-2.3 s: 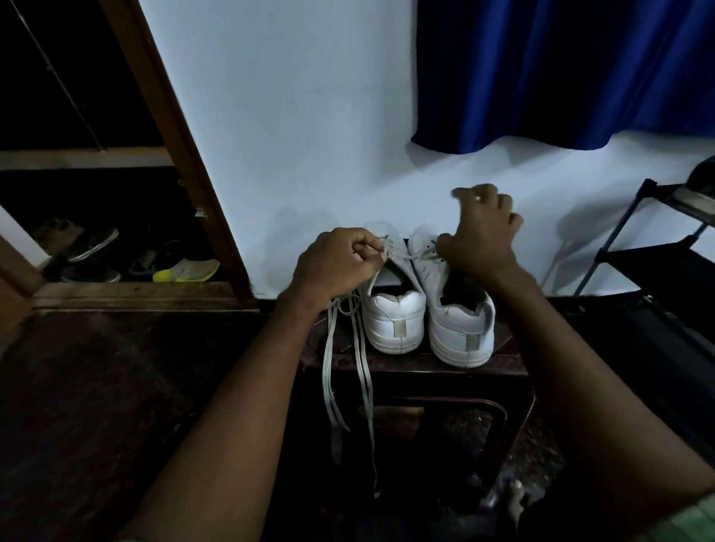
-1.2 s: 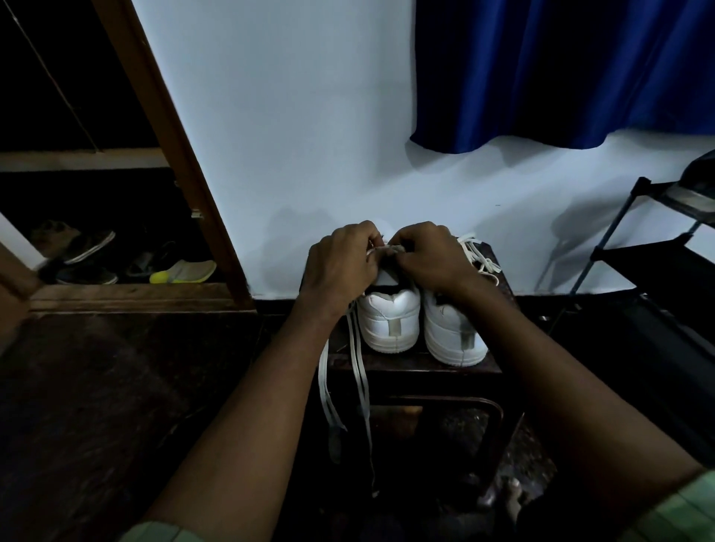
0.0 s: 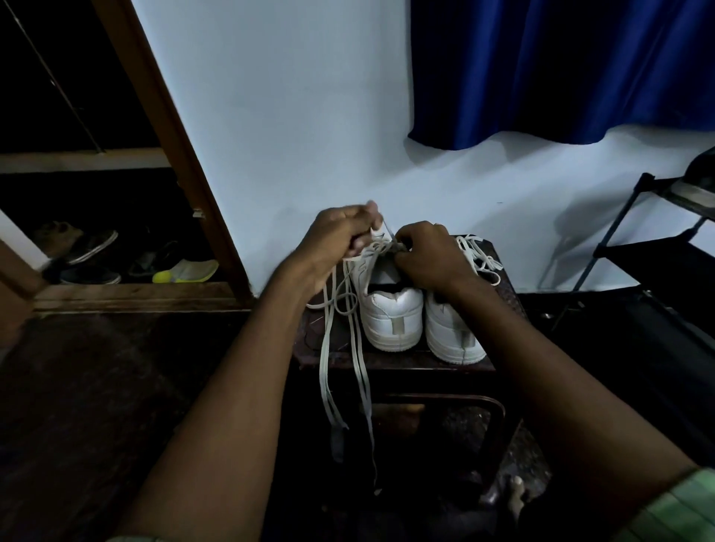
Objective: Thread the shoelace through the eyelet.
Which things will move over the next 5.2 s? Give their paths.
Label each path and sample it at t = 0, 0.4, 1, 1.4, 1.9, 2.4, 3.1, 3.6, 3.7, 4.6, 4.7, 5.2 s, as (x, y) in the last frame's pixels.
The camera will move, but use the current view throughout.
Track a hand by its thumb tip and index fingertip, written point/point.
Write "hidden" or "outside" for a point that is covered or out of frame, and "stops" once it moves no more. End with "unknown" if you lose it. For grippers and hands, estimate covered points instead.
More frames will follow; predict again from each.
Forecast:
white shoelace: (371, 244) (359, 245) (356, 251) (365, 251) (379, 248) (376, 248) (401, 250) (379, 253) (381, 253) (394, 253) (389, 249) (410, 218)
left hand: (375, 209)/(380, 232) (338, 182)/(345, 193) (328, 203)/(346, 205) (351, 245)/(322, 231) (376, 270)/(386, 222) (379, 253)/(384, 242) (380, 255)/(380, 244) (389, 254)/(381, 243) (389, 254)/(380, 242) (383, 261)/(378, 246) stops
right hand: (403, 254)/(409, 260) (403, 256)/(399, 256) (398, 254)/(395, 252) (391, 249)/(381, 247) (379, 238)/(394, 250) (383, 244)/(389, 256) (419, 193)/(433, 217) (396, 251)/(382, 245) (395, 248)/(385, 248) (397, 230)/(407, 245) (393, 251)/(406, 242) (427, 181)/(442, 195)

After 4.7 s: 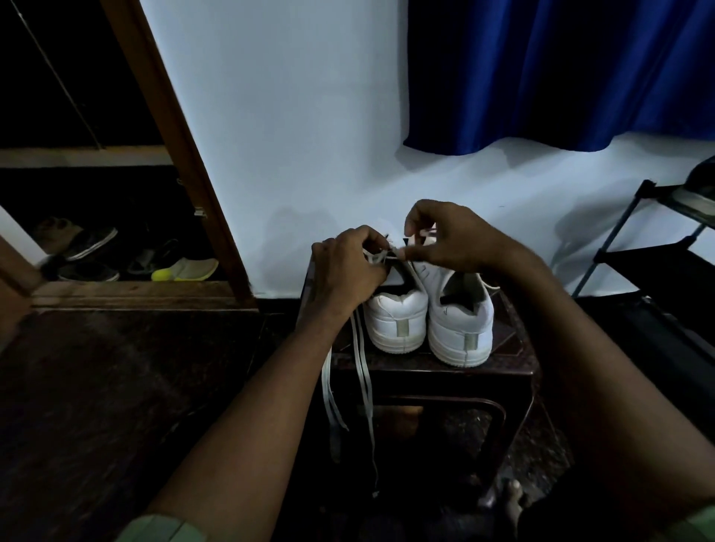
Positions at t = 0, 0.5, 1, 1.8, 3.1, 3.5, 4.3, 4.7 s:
white shoelace: (393, 250) (415, 220) (389, 245) (395, 244) (389, 240) (393, 241) (394, 243) (405, 239)
left hand: (390, 261)/(382, 248) (387, 258)/(382, 246) (371, 255)/(385, 246) (378, 254)/(384, 247) (378, 257)/(378, 249) stops
right hand: (398, 253)/(410, 244) (432, 184)/(447, 198) (401, 249)/(400, 251) (409, 247)/(395, 244) (383, 215)/(392, 243) (389, 214)/(398, 243) (392, 223)/(396, 245) (431, 188)/(445, 202)

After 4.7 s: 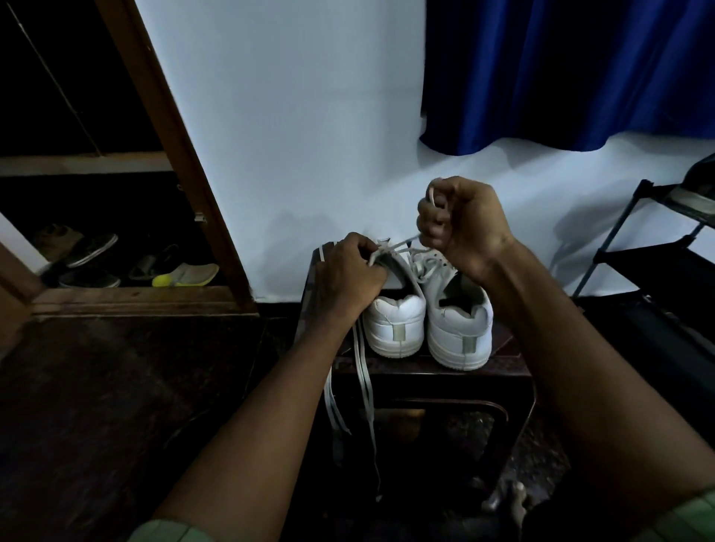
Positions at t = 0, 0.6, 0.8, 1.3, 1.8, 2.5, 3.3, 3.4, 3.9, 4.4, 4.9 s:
white shoelace: (404, 242) (398, 231) (409, 238) (406, 248) (388, 251) (389, 243) (386, 241) (382, 233) (384, 227) (382, 236) (388, 233)
left hand: (379, 264)/(378, 252) (375, 266)/(377, 248) (374, 268)/(378, 247) (380, 259)/(374, 244) (375, 259)/(381, 245) (383, 260)/(388, 249) (391, 208)/(383, 235) (374, 182)/(376, 210) (358, 182)/(371, 213) (405, 242)/(384, 237) (373, 222)/(382, 221)
right hand: (430, 191)/(444, 204) (413, 201)/(419, 215) (449, 185)/(457, 198) (417, 212)/(433, 234) (395, 258)/(399, 258) (419, 257)/(402, 259) (405, 252)/(400, 256) (403, 250)/(399, 256) (404, 252)/(397, 253) (401, 251)/(398, 251) (399, 249)/(398, 251)

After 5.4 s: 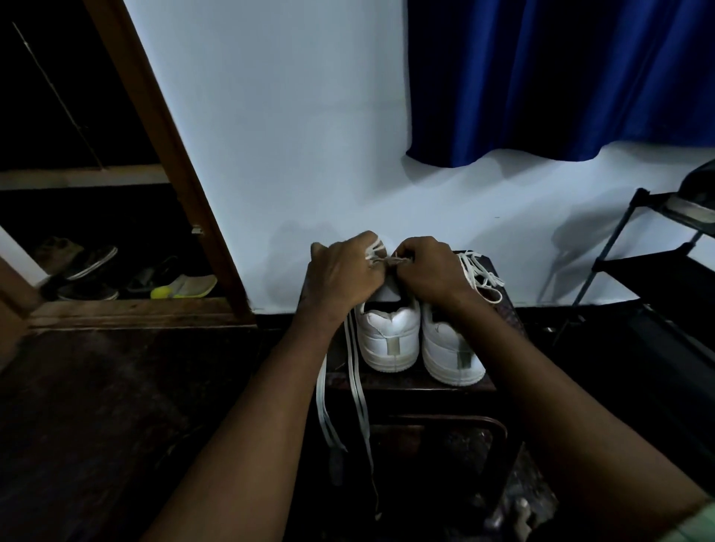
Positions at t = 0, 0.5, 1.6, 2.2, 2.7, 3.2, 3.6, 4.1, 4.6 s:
left hand: (380, 260)/(373, 255) (342, 237)/(346, 234) (390, 266)/(396, 252) (377, 263)/(387, 257) (382, 249)/(382, 258) (375, 253)/(388, 258) (380, 239)/(391, 247) (365, 211)/(376, 236) (375, 223)/(388, 247)

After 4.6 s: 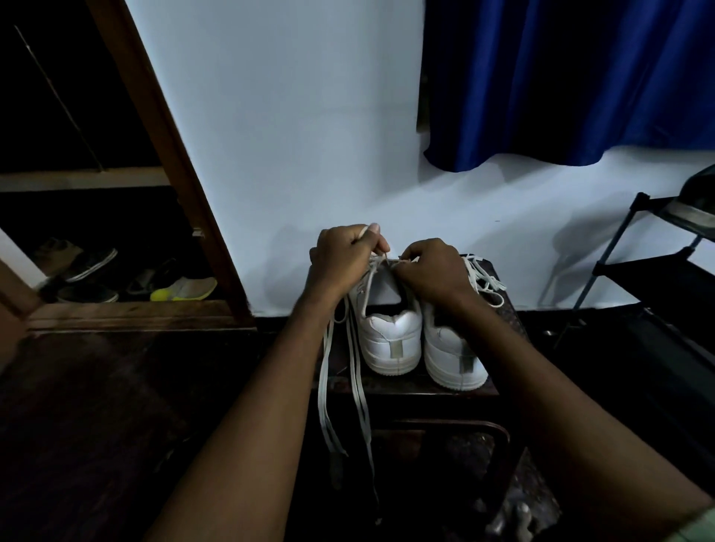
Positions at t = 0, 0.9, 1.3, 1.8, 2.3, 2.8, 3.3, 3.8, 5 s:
white shoelace: (378, 255) (380, 255) (374, 246) (376, 252) (376, 253) (375, 255) (375, 256) (398, 254) (374, 260)
left hand: (377, 227)/(390, 251) (380, 237)/(382, 264) (360, 216)/(371, 234) (362, 217)/(374, 232) (366, 225)/(378, 237) (367, 227)/(377, 239) (364, 230)/(375, 238) (362, 229)/(375, 238) (360, 230)/(371, 233)
right hand: (395, 264)/(400, 270) (420, 218)/(432, 224) (409, 266)/(403, 265) (408, 272)/(403, 272) (402, 279)/(395, 280) (413, 279)/(404, 276) (409, 275)/(405, 274) (421, 227)/(433, 238) (378, 267)/(378, 265)

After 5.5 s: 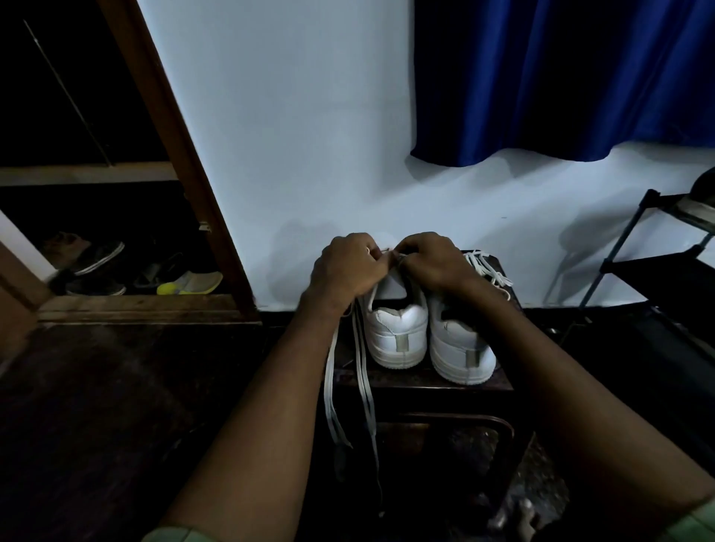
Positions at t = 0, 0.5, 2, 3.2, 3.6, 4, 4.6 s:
white shoelace: (389, 254) (376, 241) (378, 259) (380, 247) (377, 256) (396, 247) (397, 242)
left hand: (394, 255)/(378, 254) (358, 207)/(364, 216) (379, 277)/(387, 246) (376, 259)/(382, 251) stops
right hand: (401, 258)/(394, 260) (407, 260)/(396, 258) (395, 276)/(388, 269) (384, 247)/(379, 257) (388, 233)/(390, 257) (408, 220)/(404, 229) (407, 223)/(404, 248)

